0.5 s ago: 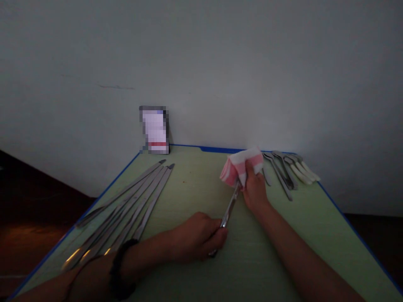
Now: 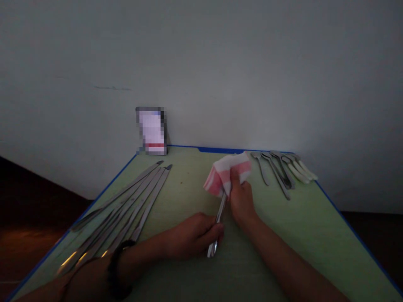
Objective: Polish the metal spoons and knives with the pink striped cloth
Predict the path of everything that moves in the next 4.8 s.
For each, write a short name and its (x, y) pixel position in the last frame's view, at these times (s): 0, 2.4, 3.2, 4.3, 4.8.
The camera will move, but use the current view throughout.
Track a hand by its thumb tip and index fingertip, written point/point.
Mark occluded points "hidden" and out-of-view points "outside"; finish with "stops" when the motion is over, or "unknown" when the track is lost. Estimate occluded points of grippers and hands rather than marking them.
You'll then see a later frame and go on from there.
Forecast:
pink and white striped cloth: (227, 173) hidden (254, 161) (230, 196) (250, 210)
metal table knife: (222, 207) (244, 193) (240, 193) (212, 168) (187, 196)
left hand: (225, 229)/(217, 250) (224, 222)/(226, 227) (222, 222)/(221, 237) (207, 191)/(205, 198) (199, 188)/(197, 216)

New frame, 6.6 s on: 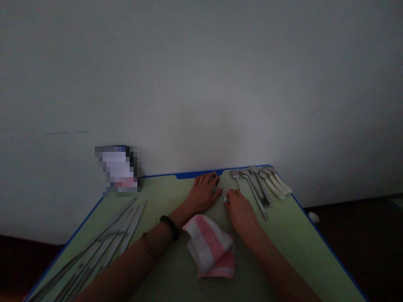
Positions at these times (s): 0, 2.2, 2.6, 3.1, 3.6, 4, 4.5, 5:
pink and white striped cloth: (210, 247) (187, 237) (182, 231) (180, 231) (198, 243) (209, 176) (211, 176) (200, 180)
metal table knife: (223, 194) (230, 216) stops
metal table knife: (87, 246) hidden (112, 239) (113, 235) (138, 228) (156, 223) (175, 220) (184, 232)
left hand: (221, 190)/(221, 178) (118, 251)/(121, 219) (122, 238)/(118, 235) (122, 228)/(113, 233) (145, 207)/(142, 220) (176, 185)/(179, 197) (189, 198)/(186, 217) (202, 206)/(200, 224)
right hand: (230, 203)/(227, 199) (182, 222)/(191, 220) (180, 217)/(187, 218) (175, 223)/(186, 216) (202, 220)/(206, 222) (222, 170)/(218, 165) (233, 162)/(211, 164) (208, 172)/(199, 176)

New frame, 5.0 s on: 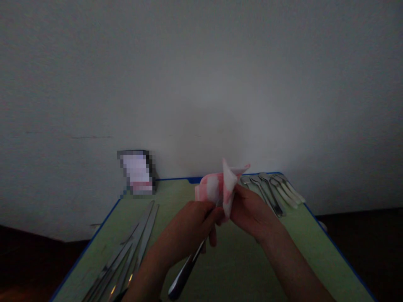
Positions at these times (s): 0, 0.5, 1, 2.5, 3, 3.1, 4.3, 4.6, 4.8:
pink and white striped cloth: (219, 186) (260, 166) (260, 170) (236, 168) (242, 169) (242, 170) (224, 177) (226, 177) (227, 177)
metal table knife: (205, 237) (240, 198) (227, 192) (227, 195) (235, 199) (236, 199) (228, 181) (229, 183) (230, 184)
left hand: (223, 212)/(220, 229) (227, 215)/(227, 229) (224, 204)/(228, 216) (226, 207)/(225, 219) (234, 214)/(230, 228) (233, 212)/(230, 228) (219, 193)/(219, 214) stops
right hand: (228, 179)/(219, 183) (272, 163)/(271, 154) (269, 167)/(264, 156) (254, 169)/(248, 167) (256, 169)/(250, 162) (258, 168)/(248, 162) (232, 179)/(229, 182) (245, 171)/(233, 170) (238, 176)/(232, 178)

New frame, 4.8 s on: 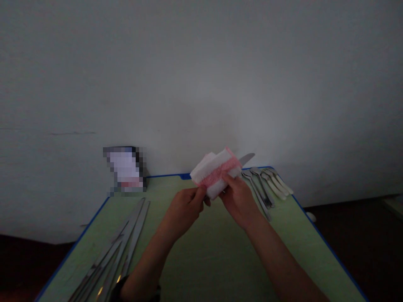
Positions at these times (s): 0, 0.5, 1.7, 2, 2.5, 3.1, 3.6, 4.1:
pink and white striped cloth: (215, 172) (218, 170) (254, 166) (236, 172) (240, 172) (232, 175) (222, 180) (251, 170)
metal table knife: (219, 179) (219, 176) (233, 196) (229, 198) (234, 204) (236, 199) (241, 185) (240, 202)
left hand: (208, 187)/(208, 207) (208, 186)/(210, 203) (220, 215)/(208, 235) (222, 209)/(213, 230) (228, 230)/(219, 239) (227, 233)/(220, 243) (226, 217)/(224, 226) (219, 234)/(209, 252)
right hand: (226, 170)/(221, 172) (243, 168)/(230, 165) (264, 163)/(256, 158) (251, 170)/(237, 169) (252, 166)/(243, 158) (251, 172)/(233, 174) (235, 186)/(225, 199) (269, 167)/(253, 166)

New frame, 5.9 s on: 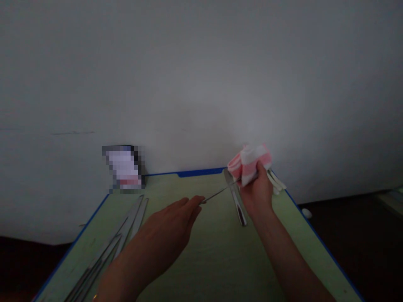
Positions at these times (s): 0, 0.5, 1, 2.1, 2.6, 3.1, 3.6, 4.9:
pink and white striped cloth: (249, 163) (222, 175) (233, 168) (230, 165) (227, 168) (228, 170) (218, 174) (232, 169)
metal table knife: (224, 190) (211, 199) (221, 197) (214, 186) (215, 191) (218, 194) (216, 196) (224, 197)
left hand: (198, 211)/(203, 202) (195, 217)/(198, 216) (209, 222)/(201, 235) (203, 209)/(194, 225) (207, 212)/(199, 225) (211, 212)/(203, 227) (213, 208)/(205, 228) (214, 214)/(209, 225)
right hand: (258, 161)/(251, 156) (233, 174)/(222, 176) (245, 164)/(236, 161) (235, 180)/(235, 155) (242, 162)/(236, 157) (237, 166)/(232, 165) (238, 166)/(229, 161) (248, 166)/(237, 164)

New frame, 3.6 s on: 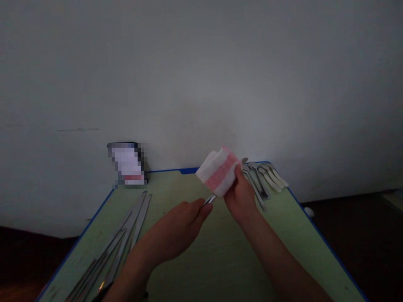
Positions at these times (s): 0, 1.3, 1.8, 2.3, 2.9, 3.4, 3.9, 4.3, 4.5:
pink and white striped cloth: (218, 171) (233, 167) (217, 180) (208, 192) (206, 192) (203, 193) (208, 187) stops
metal table knife: (216, 194) (223, 194) (219, 198) (210, 214) (207, 213) (205, 214) (205, 207) stops
left hand: (213, 205)/(205, 224) (214, 211)/(209, 222) (214, 210)/(214, 225) (212, 231)/(215, 224) (206, 223)/(210, 218) (207, 224)/(209, 227) (202, 213)/(208, 216) stops
right hand: (239, 164)/(230, 159) (249, 164)/(238, 161) (230, 172)/(219, 174) (218, 184)/(212, 196) (215, 186)/(210, 194) (213, 186)/(209, 196) (221, 184)/(217, 183) stops

